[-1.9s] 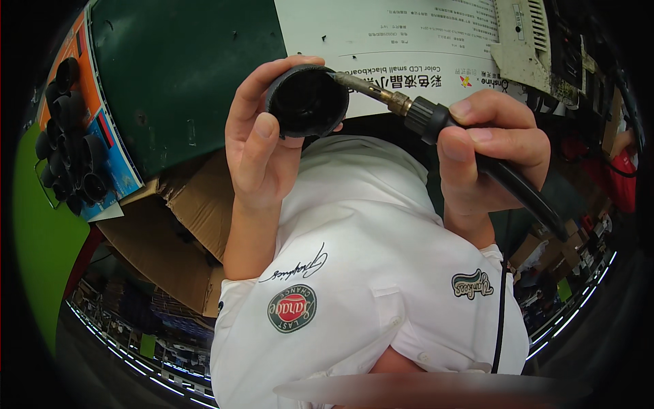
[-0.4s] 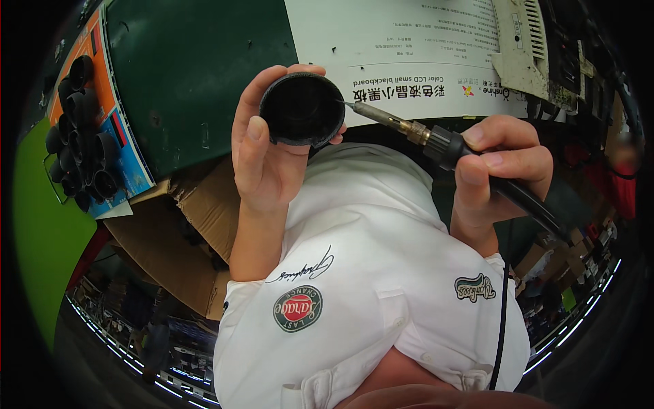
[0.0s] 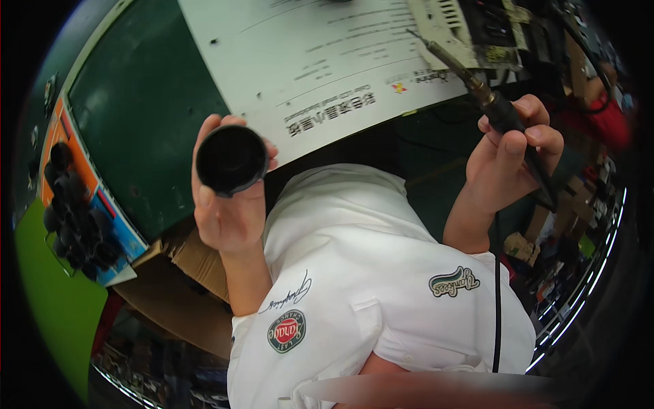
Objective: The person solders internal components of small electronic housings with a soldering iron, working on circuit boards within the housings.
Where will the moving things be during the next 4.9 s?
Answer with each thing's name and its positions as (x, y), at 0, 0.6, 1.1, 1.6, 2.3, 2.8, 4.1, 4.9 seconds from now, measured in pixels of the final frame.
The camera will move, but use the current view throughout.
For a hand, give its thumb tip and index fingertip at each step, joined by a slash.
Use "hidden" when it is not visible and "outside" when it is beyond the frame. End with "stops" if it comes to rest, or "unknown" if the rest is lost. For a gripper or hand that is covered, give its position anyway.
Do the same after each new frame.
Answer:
soldering iron with black handle: (503, 115) (546, 128) (481, 140) (357, 148) (329, 147) (344, 154) (355, 137) (353, 134)
round black plastic housing: (232, 160) (246, 142) (234, 157) (246, 152) (249, 155) (241, 154) (253, 148) (254, 149)
left hand: (196, 192)/(211, 115) (215, 143)/(225, 103) (221, 142)/(215, 121) (201, 157)/(227, 114) (208, 154)/(235, 113) (187, 162)/(224, 109) (228, 174)/(220, 118) (230, 175)/(225, 120)
right hand: (507, 139)/(533, 130) (543, 130)/(555, 141) (490, 165)/(506, 143) (354, 177)/(394, 143) (327, 179)/(363, 148) (338, 174)/(370, 148) (353, 158)/(396, 134) (353, 136)/(388, 126)

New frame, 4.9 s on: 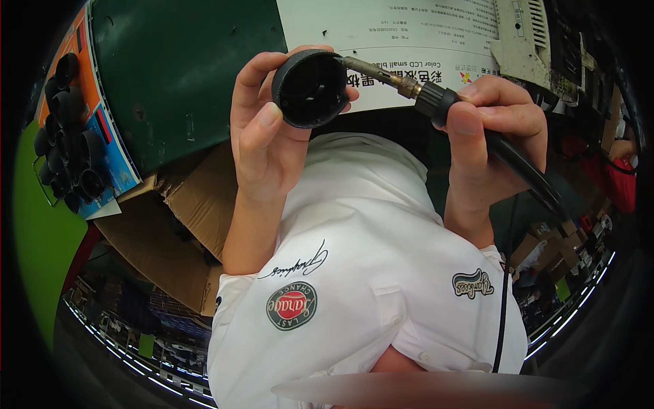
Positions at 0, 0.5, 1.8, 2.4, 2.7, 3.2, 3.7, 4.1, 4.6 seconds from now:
soldering iron with black handle: (440, 105) (461, 123) (406, 43) (412, 48) (413, 56) (405, 75) (440, 64) (435, 72) (415, 82)
round black plastic housing: (311, 88) (295, 89) (346, 99) (350, 101) (350, 101) (344, 107) (367, 99) (358, 103) (349, 105)
left hand: (274, 110)/(282, 46) (241, 107)/(262, 39) (327, 123)/(350, 82) (338, 114)/(361, 97) (347, 106)/(346, 93) (357, 108)/(354, 95) (357, 111)/(351, 104) (349, 101)/(354, 91) (357, 105)/(357, 93)
right hand: (444, 107)/(478, 111) (467, 141)/(498, 120) (350, 151)/(398, 76) (358, 155)/(400, 93) (353, 134)/(398, 99) (348, 135)/(385, 118) (355, 134)/(416, 106) (351, 130)/(408, 112) (348, 131)/(381, 130)

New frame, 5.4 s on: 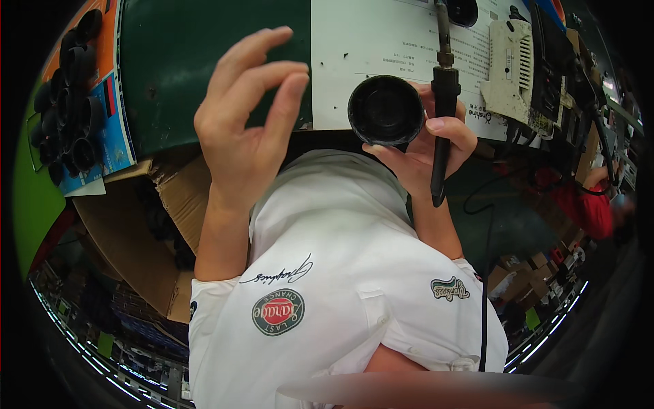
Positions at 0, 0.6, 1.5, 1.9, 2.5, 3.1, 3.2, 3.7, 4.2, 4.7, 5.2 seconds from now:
soldering iron with black handle: (446, 87) (462, 90) (474, 110) (477, 115) (484, 120) (500, 136) (522, 148) (548, 178) (542, 185) (463, 125) (445, 100)
round black plastic housing: hidden outside outside outside outside outside outside outside outside (288, 68) (288, 69)
right hand: (363, 146)/(424, 117) (463, 123)/(463, 111) (471, 145)/(474, 135) (472, 147)/(478, 138) (476, 146)/(487, 140) (494, 158)/(508, 154) (518, 171)/(527, 164) (538, 184)/(554, 191) (544, 202)/(552, 201) (475, 145)/(486, 126) (472, 112)/(461, 96)

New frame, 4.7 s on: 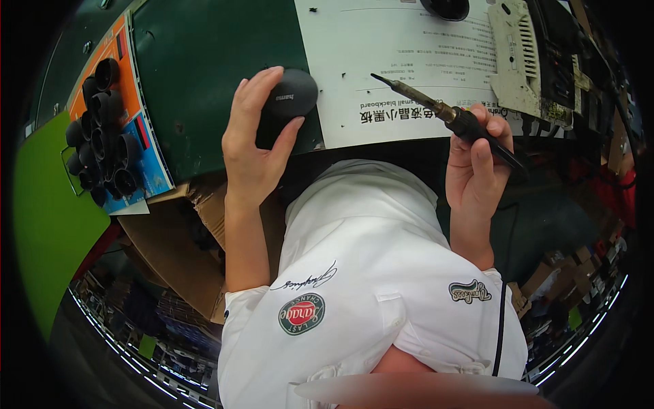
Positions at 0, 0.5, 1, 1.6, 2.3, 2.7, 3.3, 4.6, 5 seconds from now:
soldering iron with black handle: (466, 126) (447, 101) (457, 128) (424, 144) (458, 116) (443, 135) (424, 135) (423, 135) (455, 148)
round black plastic housing: (290, 94) (291, 94) (289, 120) (313, 119) (312, 122) (317, 122) (320, 122) (324, 126) (317, 133)
left hand: (298, 115)/(275, 74) (305, 110)/(300, 77) (249, 127)/(276, 80) (279, 135)/(293, 80) (278, 132)/(299, 80) (286, 144)/(304, 81) (297, 145)/(309, 84) (302, 146)/(314, 89) (272, 125)/(299, 81)
right hand: (480, 146)/(492, 123) (476, 110)/(464, 94) (476, 138)/(486, 119) (411, 166)/(453, 150) (463, 143)/(491, 127) (439, 166)/(474, 147) (413, 157)/(452, 141) (414, 144)/(449, 136) (469, 163)/(497, 139)

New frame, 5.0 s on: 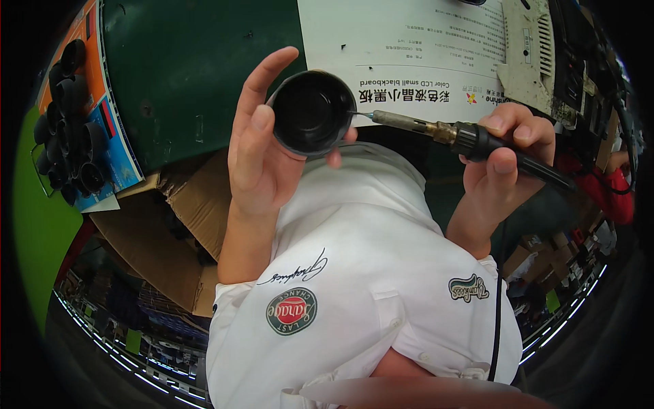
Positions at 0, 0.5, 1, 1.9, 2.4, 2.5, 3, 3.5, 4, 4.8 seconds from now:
soldering iron with black handle: (474, 141) (450, 138) (439, 128) (436, 125) (458, 148) (471, 145) (451, 140) (441, 137) (431, 131) (430, 128)
round black plastic housing: (311, 112) (322, 109) (321, 112) (320, 115) (312, 124) (302, 127) (321, 113) (318, 122) stops
left hand: (257, 103)/(289, 51) (275, 99)/(310, 65) (268, 101)/(308, 67) (270, 106)/(308, 69) (246, 96)/(300, 59) (233, 106)/(310, 69) (262, 91)/(312, 63) (256, 90)/(322, 74) (262, 89)/(325, 76) (265, 88)/(324, 75)
right hand: (493, 161)/(518, 136) (435, 157)/(489, 154) (431, 151)/(482, 147) (428, 134)/(477, 136) (465, 162)/(501, 152) (482, 159)/(510, 148) (449, 166)/(501, 153) (432, 166)/(489, 161) (424, 156)/(476, 155) (427, 138)/(475, 141)

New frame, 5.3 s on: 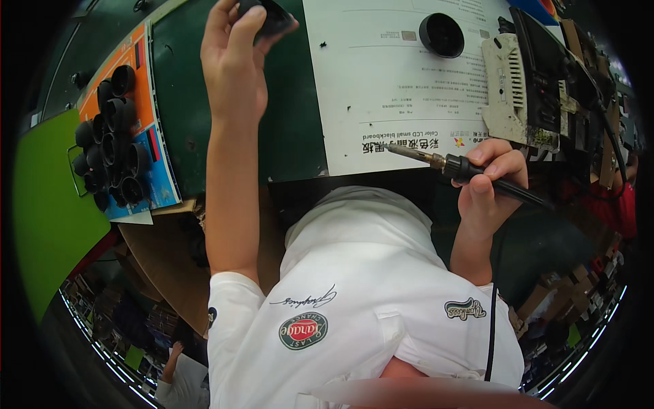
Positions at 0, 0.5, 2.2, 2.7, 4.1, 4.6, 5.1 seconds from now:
soldering iron with black handle: (462, 170) (464, 186) (445, 152) (419, 169) (402, 163) (431, 168) (428, 168)
round black plastic housing: (266, 16) outside hidden hidden hidden hidden hidden
round black plastic housing: (441, 35) (441, 35) (290, 149) (322, 157) hidden (320, 160) (327, 151)
left hand: (258, 0)/outside outside (256, 156)/(270, 112) (285, 154)/(310, 119) unknown
right hand: (468, 179)/(489, 170) (466, 185)/(483, 186) (462, 157)/(469, 143) (413, 190)/(456, 177) (402, 174)/(439, 167) (433, 175)/(468, 168) (423, 186)/(465, 174)

